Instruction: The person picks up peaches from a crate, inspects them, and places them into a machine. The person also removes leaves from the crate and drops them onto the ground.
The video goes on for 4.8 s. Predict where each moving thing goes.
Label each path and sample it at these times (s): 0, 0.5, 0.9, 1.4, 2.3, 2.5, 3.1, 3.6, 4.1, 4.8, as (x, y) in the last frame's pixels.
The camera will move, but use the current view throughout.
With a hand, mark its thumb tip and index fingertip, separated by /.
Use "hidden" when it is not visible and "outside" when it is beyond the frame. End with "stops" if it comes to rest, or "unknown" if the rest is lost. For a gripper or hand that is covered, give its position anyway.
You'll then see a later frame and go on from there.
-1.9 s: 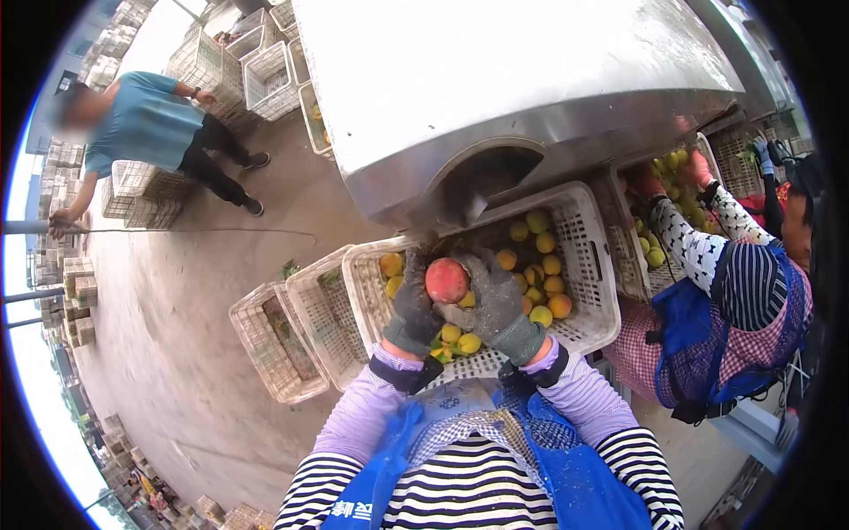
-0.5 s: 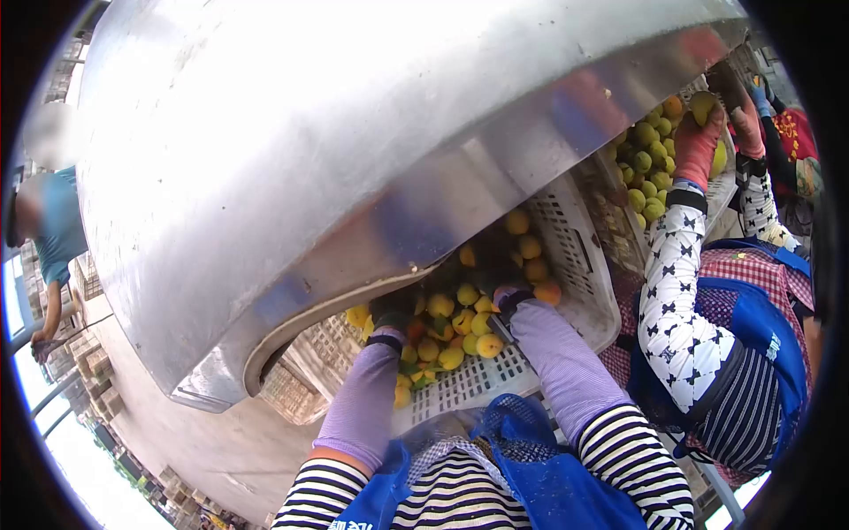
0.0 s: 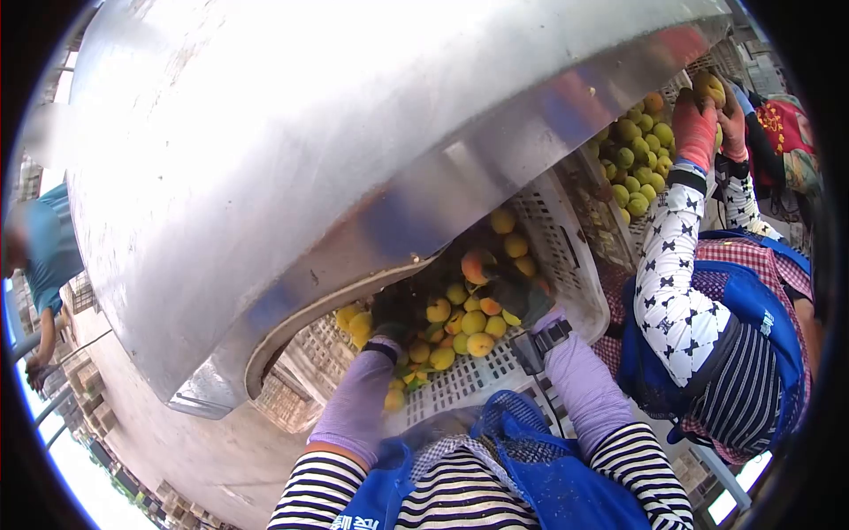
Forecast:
red and yellow peach: (476, 265) (473, 292) (470, 300) (464, 325) (357, 289) hidden hidden hidden hidden hidden
yellow peach with red blush: hidden hidden hidden hidden (346, 377) (359, 394) (387, 402) (388, 360) hidden hidden
orange-yellow peach: hidden hidden hidden hidden (366, 405) (335, 431) (338, 408) (332, 384) (360, 375) (382, 380)
pale yellow peach: hidden hidden hidden hidden hidden (371, 431) (370, 436) (363, 418) (364, 414) (381, 425)
left hand: (415, 296)/(411, 273) (426, 291)/(414, 265) (419, 279)/(411, 255) (422, 271)/(404, 241) (341, 409)/(357, 371) (335, 433)/(351, 394) (325, 415)/(356, 371) (317, 408)/(337, 355) (353, 396)/(355, 362) (366, 397)/(371, 357)
right hand: (477, 283)/(473, 264) (474, 317)/(472, 273) (458, 327)/(471, 274) (462, 353)/(465, 298) (350, 310)/(361, 267) (325, 311)/(337, 239) (393, 440)/(382, 360) (383, 386)/(401, 325) (362, 390)/(363, 322) (398, 415)/(402, 356)

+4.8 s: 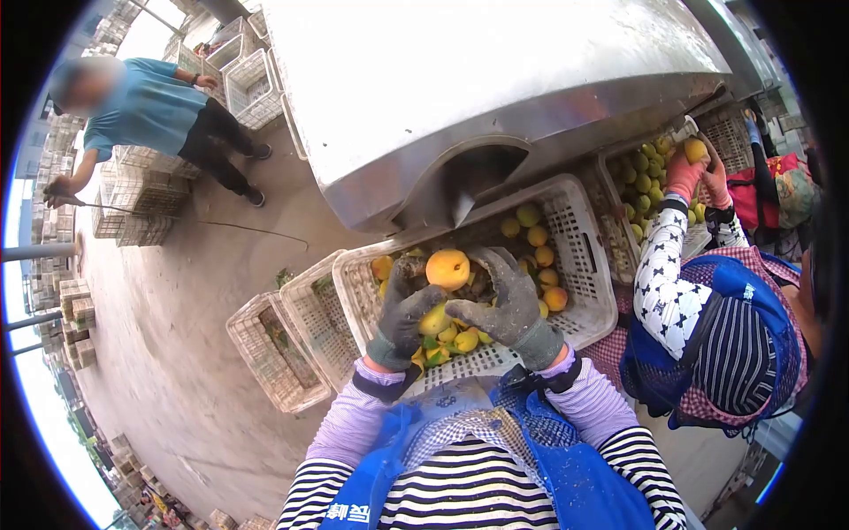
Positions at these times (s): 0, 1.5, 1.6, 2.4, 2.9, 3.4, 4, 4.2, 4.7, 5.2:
pale yellow peach: (432, 318) (452, 269) (453, 268) hidden hidden hidden hidden hidden hidden hidden
yellow-green peach: hidden hidden hidden hidden hidden (448, 308) (431, 272) (432, 263) (449, 256) hidden
left hand: (432, 280)/(439, 257) (443, 279)/(440, 252) (447, 280)/(441, 252) (420, 279)/(396, 269) (448, 272)/(443, 255) (458, 291)/(459, 263) (421, 266)/(429, 244) (424, 265)/(436, 248) (421, 243)/(442, 231) (399, 271)/(393, 271)
right hand: (453, 304)/(469, 247) (468, 290)/(478, 240) (456, 296)/(472, 247) (469, 214)/(480, 199) (461, 269)/(475, 246) (474, 306)/(490, 253) (427, 208)/(447, 158) (443, 225)/(473, 163) (443, 285)/(464, 223) (435, 188)/(448, 166)

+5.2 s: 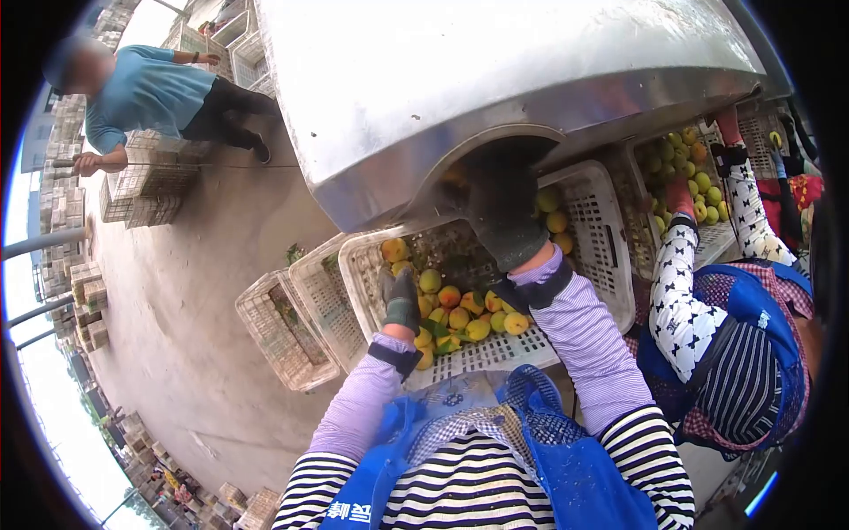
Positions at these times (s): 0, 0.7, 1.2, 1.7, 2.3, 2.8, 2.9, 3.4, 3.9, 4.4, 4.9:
yellow peach: hidden (456, 265) (454, 294) (458, 272) hidden hidden hidden hidden hidden hidden hidden
yellow peach: hidden hidden (422, 274) (388, 290) (393, 293) (413, 280) (418, 281) (435, 275) hidden hidden hidden
golden peach: hidden hidden (431, 321) (425, 338) (420, 345) (424, 338) (426, 340) (431, 330) (425, 289) (455, 284) (446, 289)
left hand: (405, 262)/(399, 259) (405, 268)/(391, 247) (406, 281)/(443, 273) (381, 311)/(416, 271) (382, 316)/(415, 288) (376, 291)/(437, 264) (391, 293)/(439, 265) (409, 285)/(427, 247) (422, 285)/(430, 257) (401, 283)/(434, 256) (408, 284)/(439, 260)
right hand: (443, 186)/(458, 162) (458, 285)/(451, 250) (460, 313)/(457, 262) (445, 304)/(479, 241) (428, 220)/(441, 190) (441, 285)/(458, 225) (437, 328)/(444, 260) (436, 315)/(459, 240) (425, 202)/(453, 153) (441, 321)/(461, 252) (445, 322)/(466, 253)

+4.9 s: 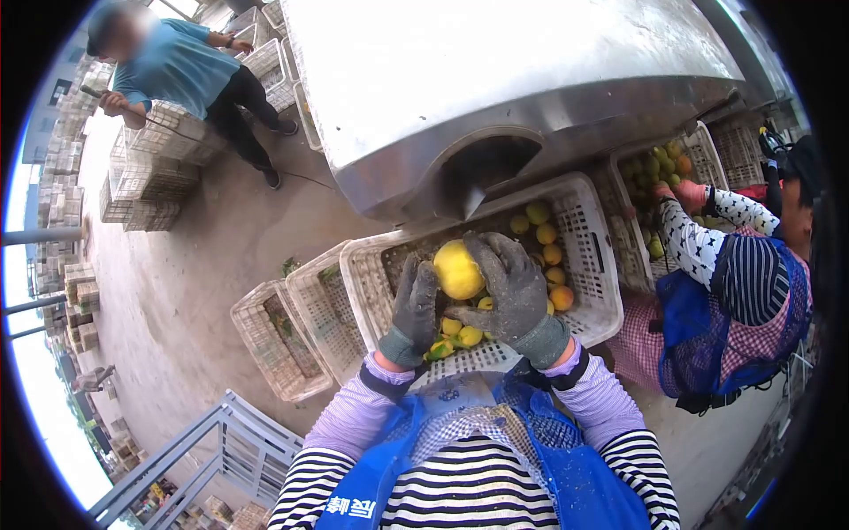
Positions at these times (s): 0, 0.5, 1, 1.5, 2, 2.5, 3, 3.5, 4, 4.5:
pale yellow peach: hidden hidden hidden (458, 281) (509, 246) (473, 281) (476, 213) hidden hidden hidden
yellow-green peach: hidden hidden hidden hidden hidden hidden (465, 296) (464, 298) (483, 309) (483, 311)
yellow-green peach with blush: hidden hidden hidden hidden hidden (437, 268) (432, 279) (421, 291) (453, 307) (453, 303)
orange-yellow peach: hidden hidden hidden hidden hidden (442, 312) (441, 320) (435, 332) (458, 347) (450, 346)
left hand: (425, 263)/(451, 247) (426, 256)/(449, 236) (431, 281)/(412, 278) (440, 314)/(412, 297) (458, 296)/(452, 272) (451, 275)/(445, 252) (437, 280)/(449, 259) (416, 296)/(444, 265) (468, 318)/(458, 281) (458, 310)/(468, 284)
right hand: (456, 302)/(479, 233) (456, 287)/(486, 228) (481, 217)/(494, 196) (459, 289)/(456, 266) (511, 260)/(507, 234) (461, 311)/(478, 252) (461, 225)/(481, 201) (466, 326)/(464, 271) (492, 300)/(480, 288) (475, 339)/(492, 276)

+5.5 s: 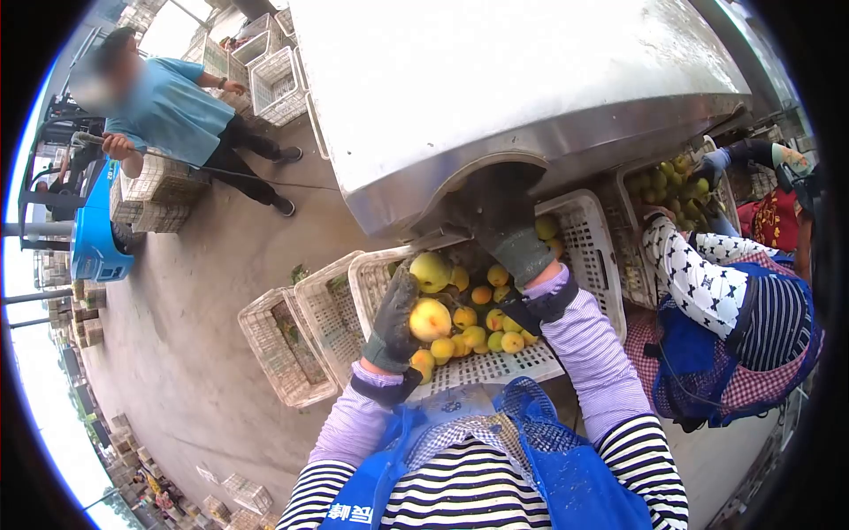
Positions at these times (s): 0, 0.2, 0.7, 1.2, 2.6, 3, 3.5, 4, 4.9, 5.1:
orange-yellow peach: (430, 319) (439, 326) (437, 303) (434, 264) hidden hidden hidden hidden hidden hidden
golden peach with blush: hidden hidden hidden hidden hidden (470, 238) (451, 189) hidden hidden hidden
orange peach: hidden hidden hidden hidden (452, 293) (451, 276) (427, 265) (439, 251) hidden hidden
left hand: (412, 274)/(439, 255) (417, 271)/(458, 263) (414, 255)/(447, 247) (433, 268)/(452, 245) (450, 279)/(457, 277) (446, 247)/(453, 235) (406, 251)/(429, 236) (420, 256)/(434, 229) (481, 278)/(474, 251) (484, 294)/(477, 274)
right hand: (445, 213)/(465, 180) (450, 303)/(456, 242) (447, 208)/(461, 191) (436, 302)/(457, 238) (491, 269)/(491, 243) (466, 267)/(482, 215) (445, 199)/(465, 169) (428, 286)/(453, 218) (514, 217)/(513, 210) (507, 271)/(507, 262)

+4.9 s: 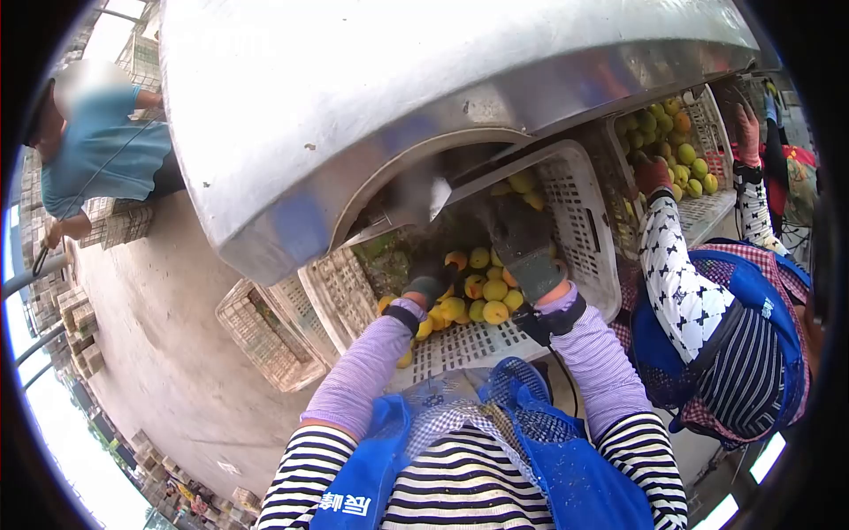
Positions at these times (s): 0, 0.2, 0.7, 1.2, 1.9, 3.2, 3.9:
yellow-green peach: hidden hidden (458, 273) (431, 293) hidden hidden hidden
orange-yellow peach: hidden hidden (410, 272) (376, 294) (373, 284) hidden hidden
large yellow peach with blush: hidden hidden (420, 314) (401, 342) (391, 335) (398, 309) (423, 284)
left hand: (455, 263)/(445, 233) (461, 274)/(452, 250) (409, 285)/(415, 261) (365, 312)/(399, 261) (376, 312)/(370, 263) (353, 268)/(388, 245) (399, 308)/(399, 256)
right hand: (488, 216)/(486, 206) (483, 253)/(484, 241) (462, 293)/(458, 250) (420, 330)/(446, 254) (390, 214)/(404, 169) (391, 212)/(398, 175) (418, 317)/(436, 243)

